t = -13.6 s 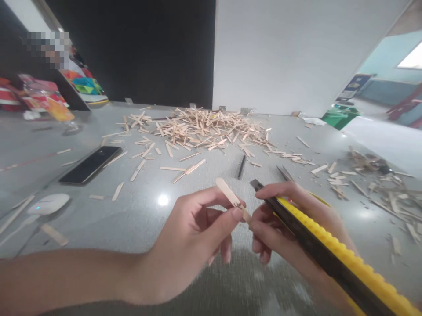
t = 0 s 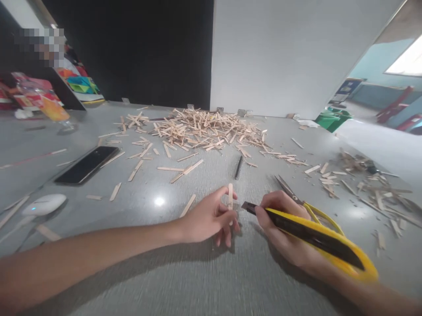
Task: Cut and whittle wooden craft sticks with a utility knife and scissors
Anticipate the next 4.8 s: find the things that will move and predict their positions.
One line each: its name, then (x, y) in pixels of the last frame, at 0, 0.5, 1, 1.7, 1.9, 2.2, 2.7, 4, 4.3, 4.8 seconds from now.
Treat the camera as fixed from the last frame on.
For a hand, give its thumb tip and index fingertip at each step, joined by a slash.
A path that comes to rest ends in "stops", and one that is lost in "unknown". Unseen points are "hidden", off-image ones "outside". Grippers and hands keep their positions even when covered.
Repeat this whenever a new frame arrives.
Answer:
yellow utility knife: (310, 235) (293, 232) (289, 234) (290, 236) (284, 239) (286, 230) (280, 229) (287, 228) (285, 231) (284, 233)
notched wooden craft stick: (231, 203) (235, 208) (234, 209) (233, 209) (232, 207) (233, 202) (231, 199) (243, 211) (241, 212) (239, 209)
left hand: (243, 209)/(237, 202) (245, 217)/(241, 216) (244, 218)/(239, 215) (247, 218)/(240, 215) (246, 213)/(239, 211) (244, 209)/(237, 207) (243, 204)/(234, 205) (238, 217)/(238, 220) (235, 218)/(235, 222) (228, 216)/(231, 221)
right hand: (261, 204)/(262, 211) (254, 215)/(245, 210) (251, 213)/(242, 212) (246, 213)/(239, 214) (247, 217)/(238, 216) (250, 213)/(240, 210) (247, 212)/(236, 206) (252, 200)/(246, 195) (250, 203)/(244, 197) (249, 206)/(242, 199)

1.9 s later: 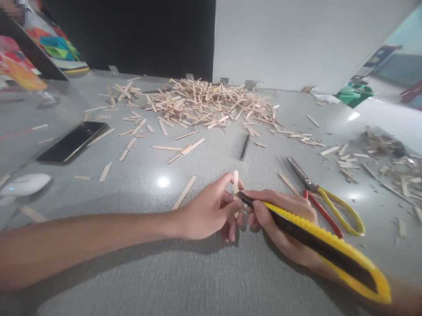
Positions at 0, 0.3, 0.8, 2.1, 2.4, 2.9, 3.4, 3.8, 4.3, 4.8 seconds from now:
yellow utility knife: (313, 239) (316, 226) (307, 225) (316, 223) (310, 225) (309, 228) (304, 226) (305, 219) (337, 222) (319, 230)
notched wooden craft stick: (236, 191) (237, 186) (236, 183) (248, 196) (246, 197) (244, 194) (242, 191) (242, 190) (238, 183) (238, 184)
left hand: (253, 199)/(244, 196) (251, 195)/(242, 192) (250, 189)/(238, 189) (242, 203)/(242, 206) (239, 204)/(238, 208) (231, 201)/(234, 207) (224, 196)/(230, 202) (228, 192)/(229, 198) (246, 194)/(240, 196) (247, 195)/(246, 194)
right hand: (255, 204)/(243, 202) (258, 199)/(247, 195) (255, 198)/(242, 191) (261, 185)/(253, 179) (258, 188)/(251, 181) (257, 191)/(249, 183) (255, 190)/(246, 183) (256, 186)/(247, 180) (282, 184)/(269, 169) (259, 202)/(253, 193)

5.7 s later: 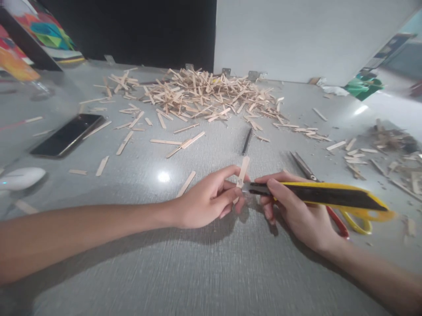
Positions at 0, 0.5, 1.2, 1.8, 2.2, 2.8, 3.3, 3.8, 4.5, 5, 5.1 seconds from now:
yellow utility knife: (320, 196) (332, 215) (335, 225) (316, 231) (311, 235) (322, 230) (323, 229) (321, 225) (314, 211) (334, 224) (325, 216)
notched wooden craft stick: (241, 177) (244, 178) (248, 175) (245, 201) (243, 185) (242, 178) (241, 179) (241, 178) (239, 180) (242, 180) (252, 182)
left hand: (249, 189)/(249, 192) (249, 194)/(248, 192) (244, 184)/(252, 186) (237, 193)/(253, 185) (254, 191)/(249, 203) (247, 193)/(244, 189) (249, 191)/(240, 194) (248, 191)/(244, 190) (248, 194)/(242, 190) (247, 187)/(250, 191) (250, 193)/(253, 202)
right hand: (269, 180)/(257, 184) (274, 185)/(265, 180) (276, 193)/(266, 181) (253, 200)/(257, 192) (259, 197)/(257, 188) (265, 197)/(259, 191) (266, 196)/(259, 190) (264, 192)/(255, 188) (260, 188)/(250, 185) (282, 184)/(273, 166) (280, 181)/(274, 165)

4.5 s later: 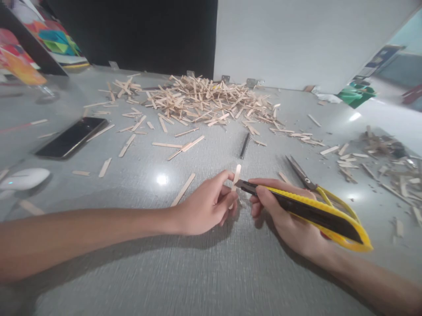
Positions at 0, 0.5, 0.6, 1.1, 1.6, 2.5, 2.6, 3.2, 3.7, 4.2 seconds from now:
yellow utility knife: (305, 211) (321, 222) (314, 215) (307, 220) (298, 227) (289, 231) (289, 232) (286, 235) (283, 224) (319, 222)
notched wooden craft stick: (236, 182) (239, 181) (248, 184) (249, 200) (245, 199) (240, 197) (240, 198) (239, 197) (239, 187) (248, 189)
left hand: (244, 195)/(240, 192) (244, 188)/(247, 192) (246, 194)/(249, 203) (242, 202)/(253, 203) (238, 203)/(240, 206) (233, 195)/(239, 197) (232, 197)/(239, 197) (233, 194)/(233, 197) (230, 181)/(236, 183) (235, 181)/(239, 185)
right hand: (256, 190)/(247, 187) (275, 186)/(268, 169) (274, 183)/(269, 168) (260, 185)/(259, 176) (253, 192)/(251, 183) (247, 199)/(246, 188) (247, 199)/(246, 188) (246, 204)/(244, 191) (253, 195)/(252, 184) (267, 181)/(263, 178)

